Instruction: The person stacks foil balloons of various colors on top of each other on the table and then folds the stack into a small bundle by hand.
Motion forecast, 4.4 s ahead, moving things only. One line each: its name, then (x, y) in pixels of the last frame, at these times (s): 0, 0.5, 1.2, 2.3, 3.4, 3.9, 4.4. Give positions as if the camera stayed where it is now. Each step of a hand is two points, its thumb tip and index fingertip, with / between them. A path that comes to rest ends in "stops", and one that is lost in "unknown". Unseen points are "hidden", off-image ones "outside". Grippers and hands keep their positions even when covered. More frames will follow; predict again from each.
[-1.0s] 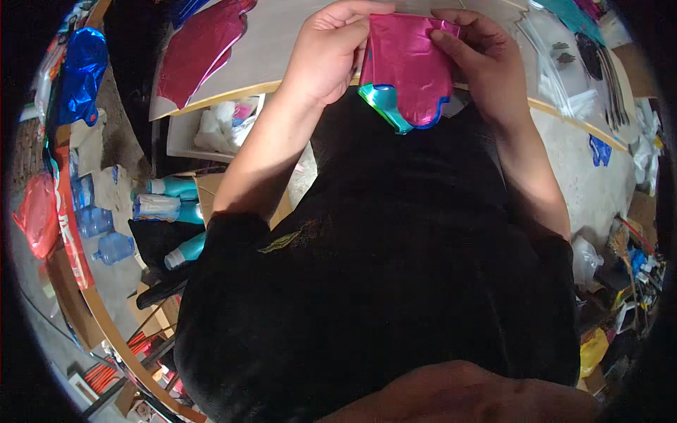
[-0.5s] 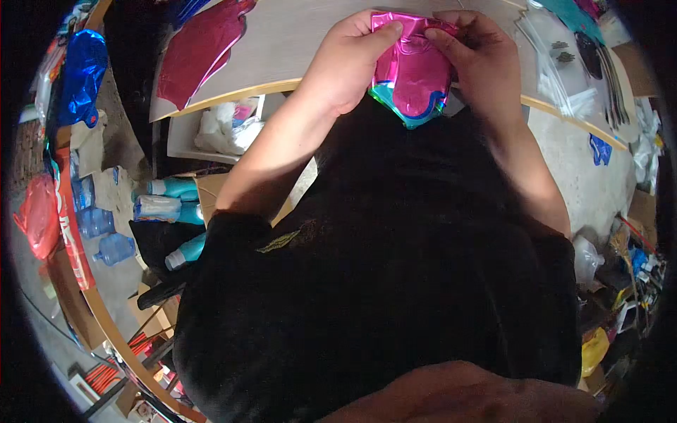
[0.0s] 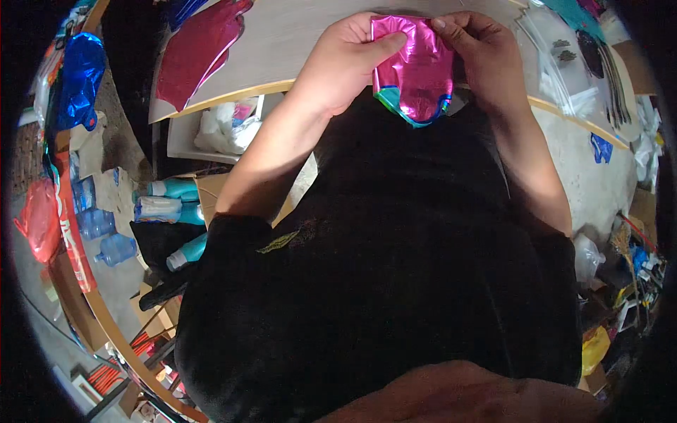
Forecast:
stack of pink, blue and green foil balloons: (413, 67) (406, 67) (405, 59) (419, 72) (410, 52) (411, 64) (416, 84)
left hand: (400, 33)/(412, 30) (381, 14)/(406, 28) (370, 15)/(378, 12) (413, 42)/(409, 29) (386, 34)/(398, 29) (370, 42)/(389, 42) (367, 57)/(394, 48)
right hand: (440, 21)/(436, 30) (435, 37)/(433, 40) (434, 46)/(429, 45) (433, 58)/(426, 26) (443, 54)/(439, 45) (444, 57)/(442, 51) (460, 60)/(452, 55)

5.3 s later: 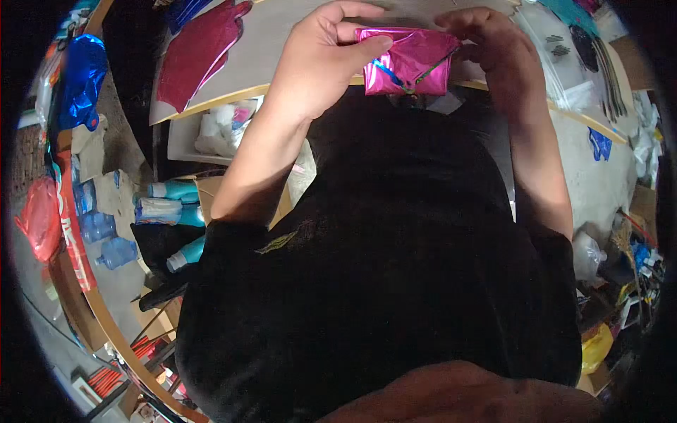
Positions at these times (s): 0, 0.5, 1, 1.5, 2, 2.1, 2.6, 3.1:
stack of pink, blue and green foil balloons: (408, 61) (410, 64) (412, 67) (424, 56) (419, 51) (414, 49) (417, 56) (422, 64)
left hand: (384, 50)/(391, 27) (403, 56)/(404, 37) (397, 57)/(403, 55) (314, 5)/(370, 16) (412, 53)/(421, 39) (413, 53)/(414, 36) (428, 65)/(423, 47) (435, 71)/(433, 53)
right hand: (479, 30)/(459, 22) (436, 48)/(429, 38) (429, 54)/(422, 43) (467, 45)/(461, 34) (509, 79)/(521, 55) (480, 39)/(470, 29) (454, 31)/(437, 39) (456, 30)/(438, 41)

